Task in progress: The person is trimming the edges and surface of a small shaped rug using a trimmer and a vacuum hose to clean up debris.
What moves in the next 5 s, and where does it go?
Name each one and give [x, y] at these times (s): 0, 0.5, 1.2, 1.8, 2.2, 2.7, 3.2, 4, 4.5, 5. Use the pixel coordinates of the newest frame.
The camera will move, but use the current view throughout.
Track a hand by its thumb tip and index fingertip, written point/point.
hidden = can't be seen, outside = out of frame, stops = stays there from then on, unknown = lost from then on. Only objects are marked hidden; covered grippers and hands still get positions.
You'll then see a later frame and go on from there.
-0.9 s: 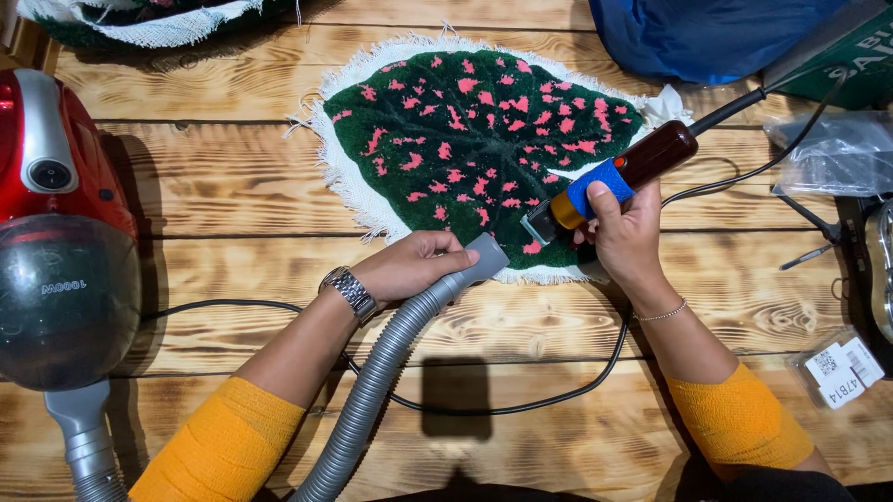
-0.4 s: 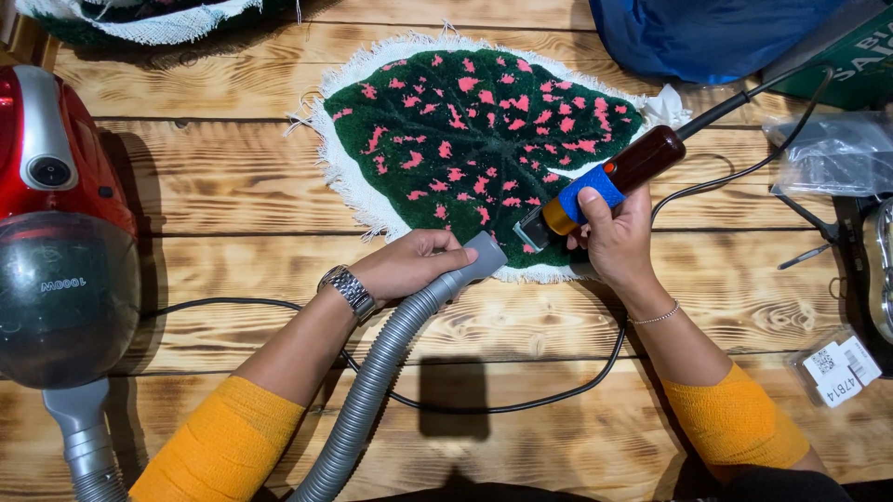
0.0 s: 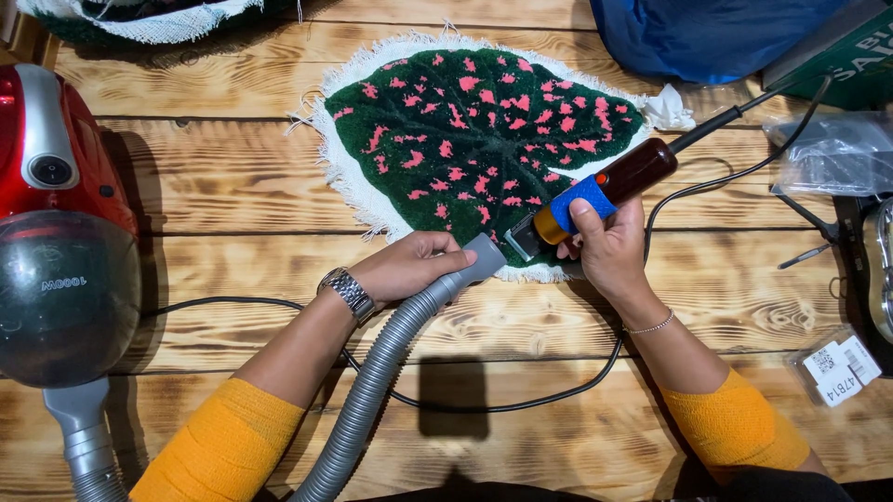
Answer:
maroon electric trimmer with blue grip: [596, 197] [626, 211] [604, 219] [640, 255] [632, 254] [620, 252] [626, 280] [615, 276] [605, 271] [625, 262]
right hand: [580, 198]/[596, 180] [608, 209]/[625, 198] [585, 220]/[604, 209] [620, 252]/[651, 234] [608, 252]/[638, 236] [596, 252]/[623, 236] [592, 292]/[639, 258] [581, 289]/[626, 256] [573, 284]/[618, 251] [596, 270]/[638, 244]

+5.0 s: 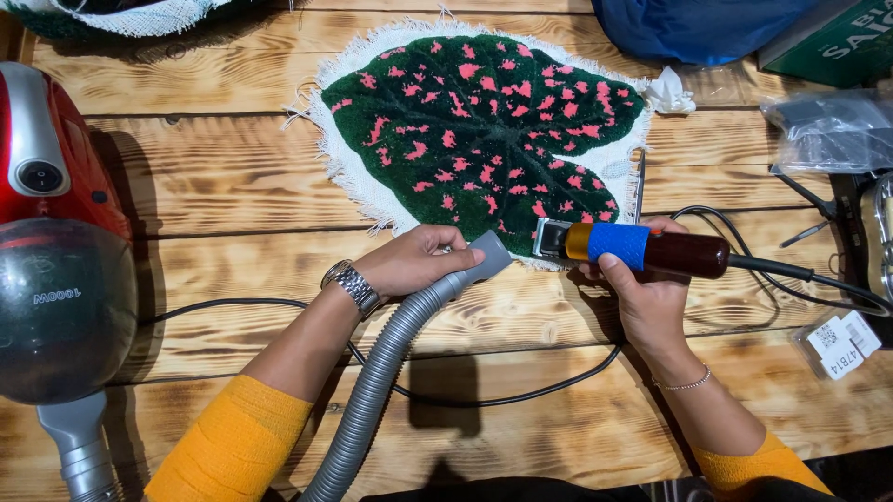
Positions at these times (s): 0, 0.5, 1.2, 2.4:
maroon electric trimmer with blue grip: [632, 248] [620, 245] [623, 265] [618, 277]
right hand: [604, 257]/[643, 229] [591, 256]/[628, 226] [589, 275]/[637, 243] [584, 287]/[633, 255]

